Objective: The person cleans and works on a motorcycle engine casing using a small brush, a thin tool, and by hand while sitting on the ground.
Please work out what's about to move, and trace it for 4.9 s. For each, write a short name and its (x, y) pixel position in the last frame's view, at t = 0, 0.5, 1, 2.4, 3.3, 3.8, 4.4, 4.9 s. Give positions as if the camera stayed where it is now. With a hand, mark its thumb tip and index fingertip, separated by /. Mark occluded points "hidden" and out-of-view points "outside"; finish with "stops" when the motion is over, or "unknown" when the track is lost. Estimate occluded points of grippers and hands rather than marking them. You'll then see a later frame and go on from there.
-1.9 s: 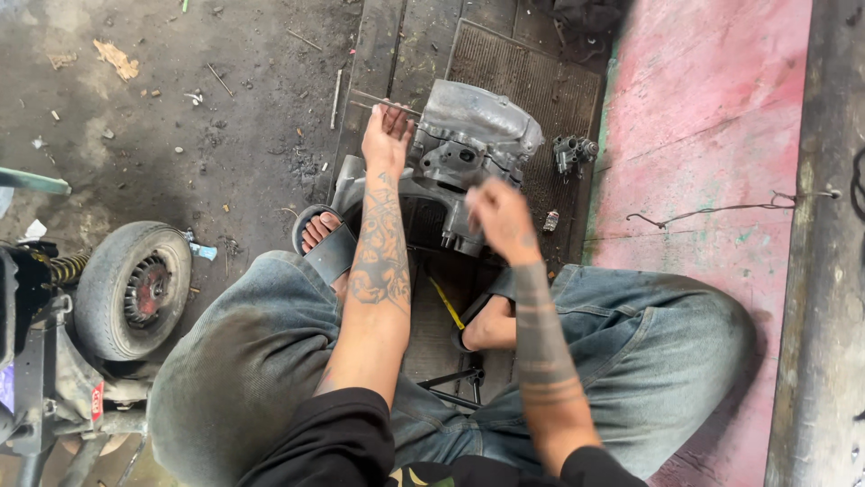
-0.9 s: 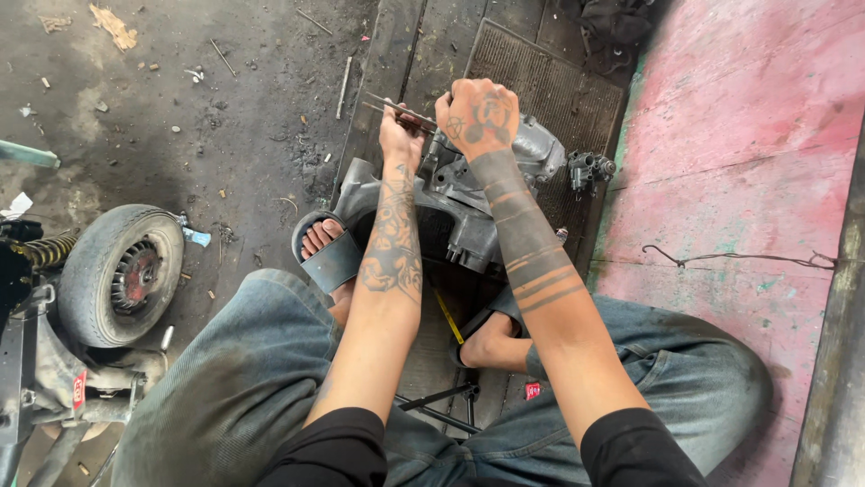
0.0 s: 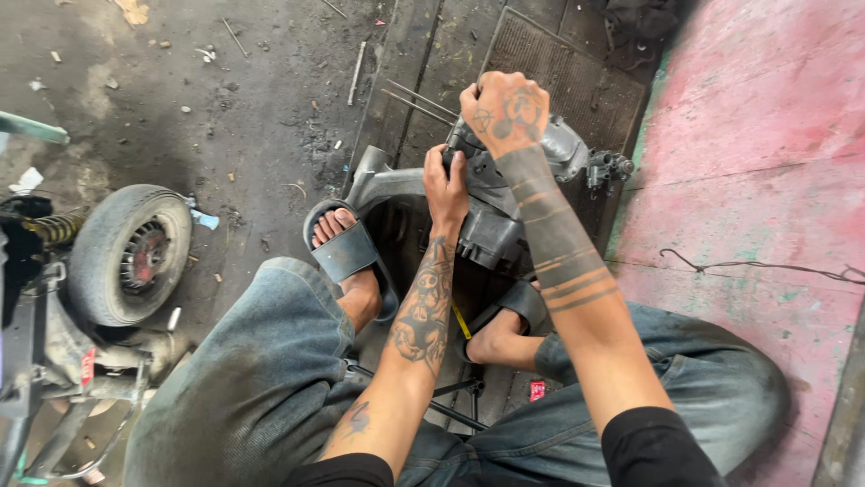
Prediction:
grey metal engine casing: (487, 187) (494, 194) (498, 193) (517, 201) (516, 203) (515, 202) (512, 193) (531, 150)
left hand: (456, 153)/(453, 148) (464, 168)/(460, 164) (468, 168)/(466, 163) (489, 173)/(483, 173) (492, 166)/(487, 169) (491, 171)/(484, 173) (482, 198)/(487, 181) (497, 179)/(500, 169)
right hand: (476, 87)/(485, 110) (495, 106)/(502, 133) (498, 103)/(503, 133) (522, 117)/(531, 149) (528, 111)/(541, 156) (538, 108)/(551, 159) (560, 145)/(575, 206) (572, 148)/(580, 195)

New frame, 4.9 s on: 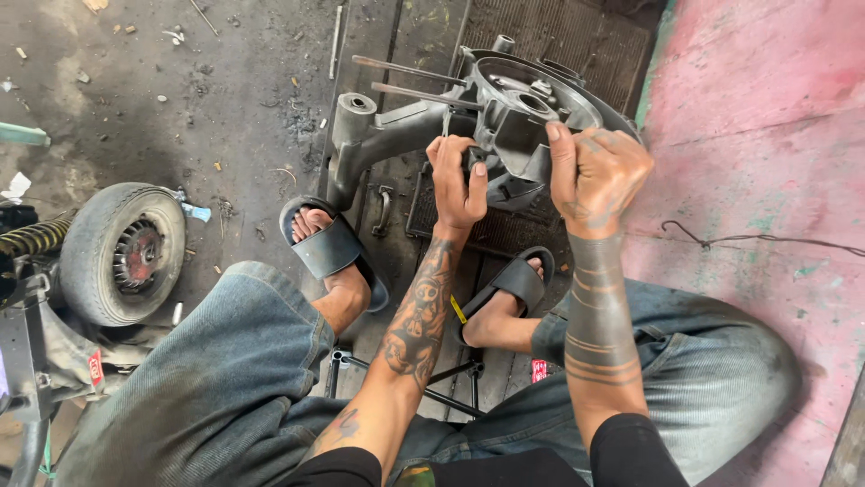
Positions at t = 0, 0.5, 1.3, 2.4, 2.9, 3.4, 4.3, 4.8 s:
grey metal engine casing: (511, 124) (503, 142) (524, 202) (528, 220) (525, 220) (514, 235) (523, 237) (530, 225)
left hand: (474, 161)/(480, 147) (387, 159)/(406, 140) (366, 181)/(370, 218) (388, 196)/(384, 233) (375, 185)/(396, 227) (407, 150)/(387, 143) (391, 155)/(396, 182) (367, 162)/(350, 170)
right hand: (556, 121)/(570, 174) (533, 161)/(543, 207) (601, 142)/(620, 137) (616, 150)/(657, 141) (408, 234)/(417, 216) (389, 269)/(434, 272) (393, 278)/(436, 277) (421, 268)/(432, 257)

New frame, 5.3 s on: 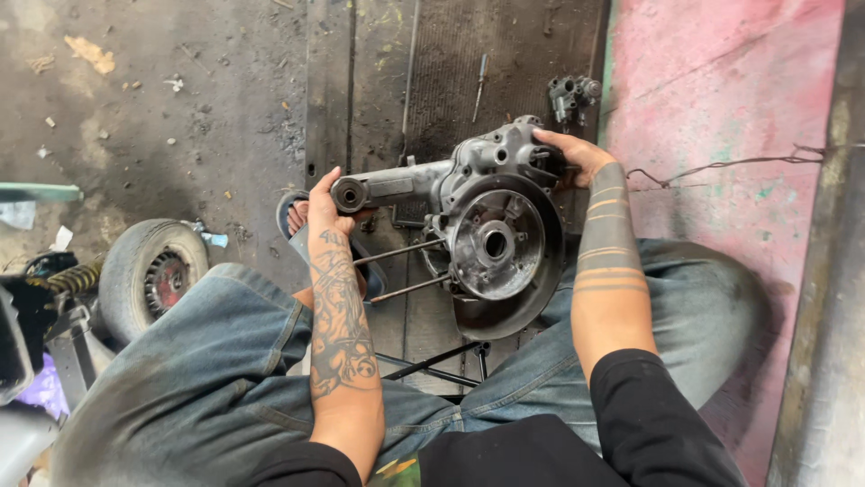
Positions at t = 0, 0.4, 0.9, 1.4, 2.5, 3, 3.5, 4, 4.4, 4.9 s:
grey metal engine casing: (484, 210) (484, 211) (486, 211) (498, 130) (485, 95) (471, 93) (468, 80) (472, 73) (475, 66) (478, 64)
small yellow-handled brush: (440, 278) (440, 278) (440, 278) (440, 278) (440, 278) (440, 278) (440, 278) (440, 278) (440, 278) (435, 259)
left hand: (335, 168)/(347, 180) (338, 169)/(344, 180) (338, 171)/(342, 182) (329, 114)/(337, 112) (333, 137)/(335, 124) (326, 125)/(333, 128) (327, 108)/(342, 107) (333, 79)/(317, 75) (343, 67)/(339, 59) (353, 86)/(342, 69)
right hand: (534, 134)/(530, 152) (554, 129)/(531, 150) (558, 130)/(533, 146) (630, 67)/(592, 59) (571, 63)/(563, 48) (552, 46)/(542, 25) (551, 14)/(557, 39) (555, 27)/(542, 17) (533, 44)/(555, 29) (440, 275)/(453, 253)

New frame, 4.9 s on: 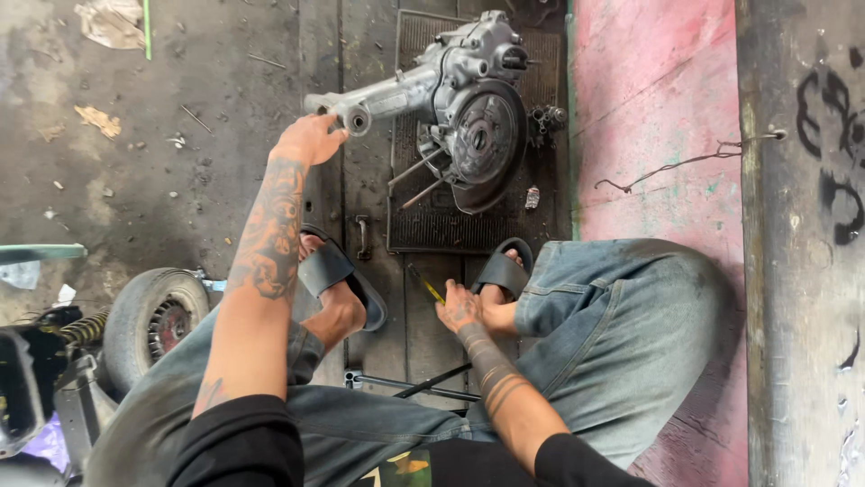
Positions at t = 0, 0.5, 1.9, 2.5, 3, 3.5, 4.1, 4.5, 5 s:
grey metal engine casing: (457, 106) (458, 123) (462, 58) (446, 88) stops
small yellow-handled brush: (431, 288) (446, 259) (554, 41) (485, 49) (482, 3) outside (488, 5) outside outside
left hand: (344, 133)/(333, 118) (301, 149)/(295, 123) (408, 127)/(400, 144) (392, 152)/(387, 162) (392, 153)/(379, 166) stops
right hand: (437, 304)/(449, 282) (461, 272)/(459, 270) (571, 86)/(567, 65) (499, 107)/(498, 79) (507, 46)/(497, 30) (511, 34)/(494, 25) (519, 31)/(503, 26) (513, 20)/(502, 23) (516, 17)/(506, 28)

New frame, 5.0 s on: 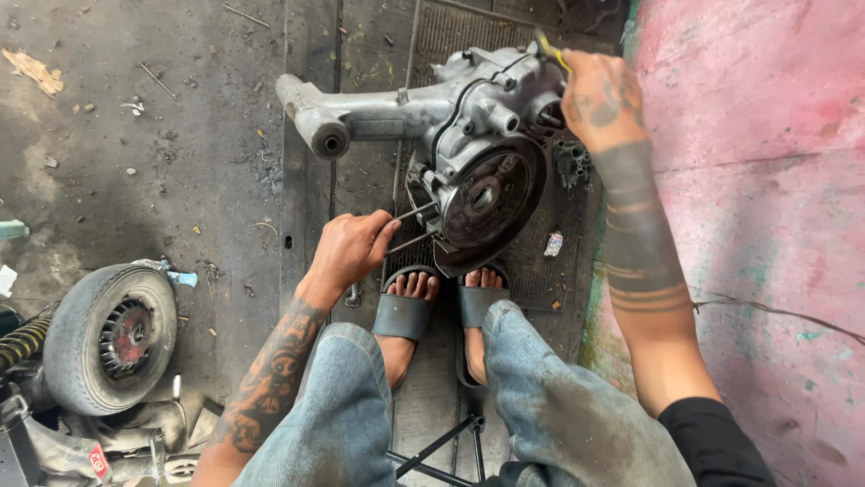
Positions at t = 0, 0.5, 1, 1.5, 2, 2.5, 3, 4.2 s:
small yellow-handled brush: (554, 55) (553, 70) (549, 89) (550, 82) (542, 70) (547, 67) (555, 68) (552, 81)
right hand: (578, 67)/(559, 75) (579, 91)/(553, 79) (567, 122)/(557, 97) (571, 105)/(553, 89) (564, 89)/(546, 68) (569, 81)/(548, 73) (582, 79)/(559, 66) (574, 103)/(555, 84)

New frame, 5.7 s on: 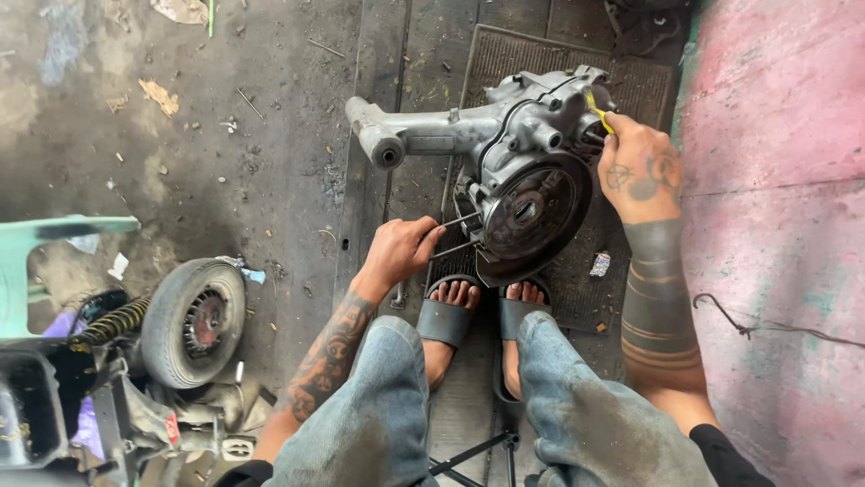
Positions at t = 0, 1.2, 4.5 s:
small yellow-handled brush: (600, 115) (580, 138) (566, 156)
left hand: (439, 232)/(433, 234) (440, 232)/(434, 235) (484, 385)/(486, 370)
right hand: (614, 139)/(604, 117) (588, 156)/(575, 126) (588, 164)/(581, 154)

